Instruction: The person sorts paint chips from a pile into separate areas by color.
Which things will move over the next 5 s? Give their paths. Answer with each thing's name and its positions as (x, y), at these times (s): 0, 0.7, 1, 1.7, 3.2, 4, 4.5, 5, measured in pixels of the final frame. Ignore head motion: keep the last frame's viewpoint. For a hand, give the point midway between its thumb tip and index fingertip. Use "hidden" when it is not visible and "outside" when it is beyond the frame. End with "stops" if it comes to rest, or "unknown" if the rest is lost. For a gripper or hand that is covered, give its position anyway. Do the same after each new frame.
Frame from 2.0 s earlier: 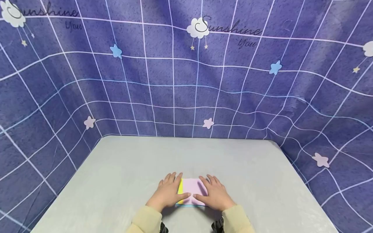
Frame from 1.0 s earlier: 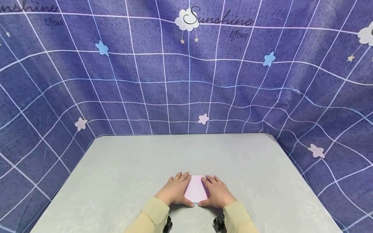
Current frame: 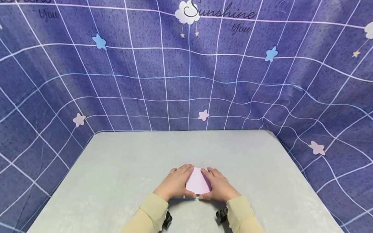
pink square paint chip: (198, 181) (193, 179) (185, 180) (150, 188) (135, 194) stops
left hand: (190, 180) (186, 179) (177, 180) (141, 190) (168, 182) (188, 181) (188, 185) (189, 185)

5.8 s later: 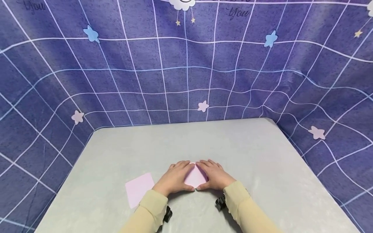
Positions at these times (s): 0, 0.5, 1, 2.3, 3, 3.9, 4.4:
pink square paint chip: (195, 176) (185, 177) (179, 177) (143, 186) (141, 191) (147, 188) (138, 190)
yellow square paint chip: (179, 181) (179, 181) (179, 181) (179, 181) (179, 181) (179, 181) (187, 180)
left hand: (191, 177) (180, 178) (173, 178) (133, 190) (130, 195) (146, 182) (171, 177)
right hand: (193, 176) (183, 177) (177, 178) (137, 188) (135, 192) (172, 169) (184, 174)

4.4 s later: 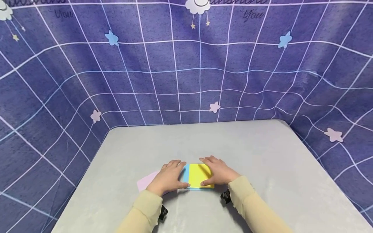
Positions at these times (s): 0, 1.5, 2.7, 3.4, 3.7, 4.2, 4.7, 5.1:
yellow square paint chip: (201, 176) (203, 177) (218, 176) (235, 176) (242, 177) (247, 176) stops
left hand: (183, 174) (196, 178) (211, 176) (229, 176) (235, 177) (239, 176) (239, 176) (224, 169)
right hand: (196, 172) (200, 177) (216, 175) (233, 176) (240, 177) (247, 177) (249, 177) (243, 175)

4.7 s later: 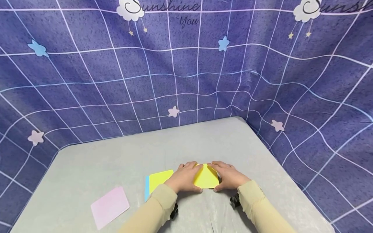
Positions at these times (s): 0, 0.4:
left hand: (198, 178) (183, 173)

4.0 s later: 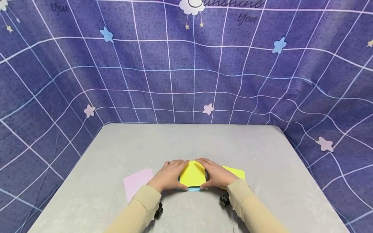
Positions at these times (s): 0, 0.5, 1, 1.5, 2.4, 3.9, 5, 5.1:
yellow square paint chip: (193, 174) (199, 175) (195, 176) (191, 176) (194, 174) (228, 177) stops
blue square paint chip: (194, 189) (194, 189) (194, 189) (194, 189) (194, 189) (194, 189) (177, 179) (176, 178)
left hand: (185, 175) (190, 175) (187, 175) (183, 175) (186, 174) (189, 173) (175, 178) (175, 179)
right hand: (193, 174) (200, 175) (193, 177) (187, 177) (191, 177) (220, 179) (184, 179) (183, 180)

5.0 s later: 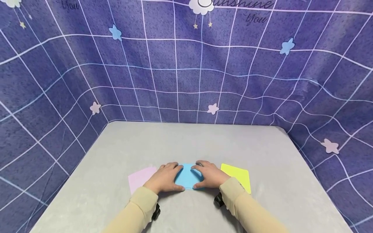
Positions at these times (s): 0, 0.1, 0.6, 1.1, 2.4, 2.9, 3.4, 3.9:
blue square paint chip: (188, 176) (188, 176) (187, 175) (188, 176) (189, 174) (189, 177) (190, 183) (190, 199)
left hand: (180, 177) (180, 177) (180, 178) (181, 178) (181, 175) (181, 178) (181, 184) (180, 200)
right hand: (188, 177) (188, 178) (188, 180) (189, 180) (188, 176) (189, 178) (189, 185) (189, 201)

